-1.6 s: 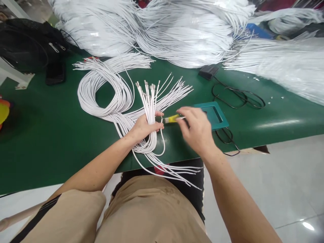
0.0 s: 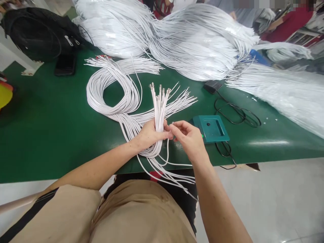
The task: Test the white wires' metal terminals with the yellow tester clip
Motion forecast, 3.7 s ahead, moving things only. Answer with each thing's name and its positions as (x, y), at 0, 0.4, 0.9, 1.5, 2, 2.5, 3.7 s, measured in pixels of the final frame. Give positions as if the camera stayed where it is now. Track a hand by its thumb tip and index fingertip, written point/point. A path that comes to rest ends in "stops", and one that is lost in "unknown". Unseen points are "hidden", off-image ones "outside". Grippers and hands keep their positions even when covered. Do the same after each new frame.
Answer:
left hand: (175, 135)/(166, 128) (175, 134)/(168, 130) (176, 135)/(167, 131) (178, 135)/(175, 125) (173, 134)/(174, 126) (172, 131)/(170, 123) (171, 131)/(169, 126)
right hand: (170, 124)/(171, 128) (174, 126)/(176, 132) (176, 120)/(175, 131) (180, 127)/(176, 131) (176, 129)/(174, 133) (182, 129)/(181, 125) (158, 151)/(161, 155)

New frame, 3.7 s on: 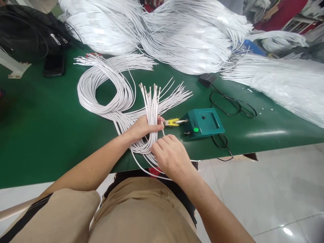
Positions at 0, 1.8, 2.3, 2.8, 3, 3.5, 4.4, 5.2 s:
right hand: (153, 147)/(157, 151) (164, 127)/(168, 130) (170, 124)/(170, 133) (171, 126)/(169, 128) (173, 127)/(170, 125) (168, 124)/(167, 124) (171, 128)/(170, 131) (168, 127)/(167, 126)

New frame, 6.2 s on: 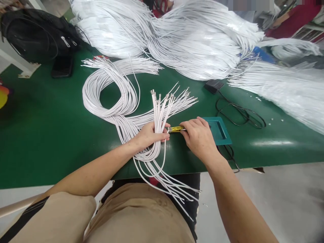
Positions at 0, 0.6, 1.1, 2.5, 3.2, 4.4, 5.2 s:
right hand: (183, 129)/(180, 126) (175, 127)/(171, 129) (177, 129)/(174, 130) (172, 131)/(172, 133) (173, 131)/(172, 132) (172, 134)/(171, 135) (170, 131)/(170, 132)

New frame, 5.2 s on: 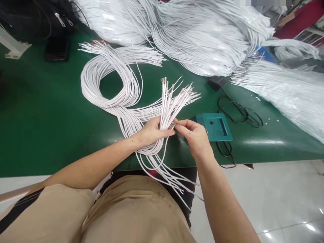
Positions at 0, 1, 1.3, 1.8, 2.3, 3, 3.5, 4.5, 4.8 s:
bundle of white wires: (165, 122) (166, 122) (165, 122) (165, 122) (164, 118) (164, 118) (160, 117) (166, 121) (163, 118)
left hand: (175, 133)/(176, 122) (177, 136)/(177, 123) (177, 135)/(177, 125) (177, 133)/(178, 125) (175, 127)/(173, 119) (172, 129)/(171, 120) (172, 127)/(170, 118) (180, 130)/(177, 128) (176, 125)/(171, 124)
right hand: (175, 125)/(175, 126) (176, 128)/(175, 131) (180, 130)/(178, 134) (180, 129)/(176, 133) (185, 125)/(183, 125) (187, 122)/(185, 121) (195, 120)/(197, 111) (188, 119)/(187, 129) (173, 135)/(174, 144)

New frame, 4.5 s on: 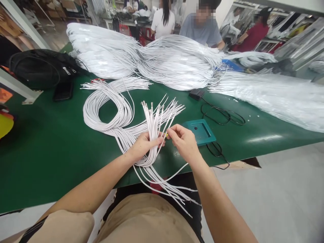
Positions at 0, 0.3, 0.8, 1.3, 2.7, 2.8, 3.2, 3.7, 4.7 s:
left hand: (165, 137)/(164, 137) (161, 134)/(158, 134) (165, 140)/(159, 138) (165, 140)/(159, 138) (161, 138)/(161, 130) (162, 138)/(161, 130) (162, 140)/(161, 131) (160, 139)/(159, 131) (162, 135)/(162, 136)
right hand: (168, 128)/(170, 136) (160, 142)/(163, 150) (161, 132)/(162, 137) (165, 125)/(161, 134) (174, 133)/(173, 134) (175, 133)/(173, 134) (175, 132)/(173, 135) (181, 125)/(185, 116) (166, 126)/(167, 133)

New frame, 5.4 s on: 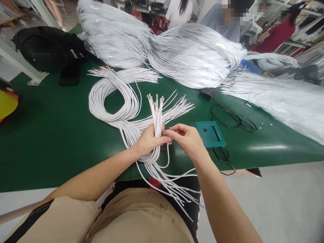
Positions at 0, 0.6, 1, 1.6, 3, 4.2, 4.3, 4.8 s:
left hand: (174, 138)/(163, 133) (171, 135)/(164, 133) (171, 137)/(164, 134) (172, 136)/(170, 126) (174, 140)/(175, 130) (171, 138)/(167, 129) stops
right hand: (165, 131)/(168, 133) (174, 126)/(170, 123) (175, 125)/(172, 133) (172, 130)/(171, 132) (175, 128)/(173, 137) (181, 132)/(178, 134) (182, 132)/(178, 134) (192, 127)/(194, 117)

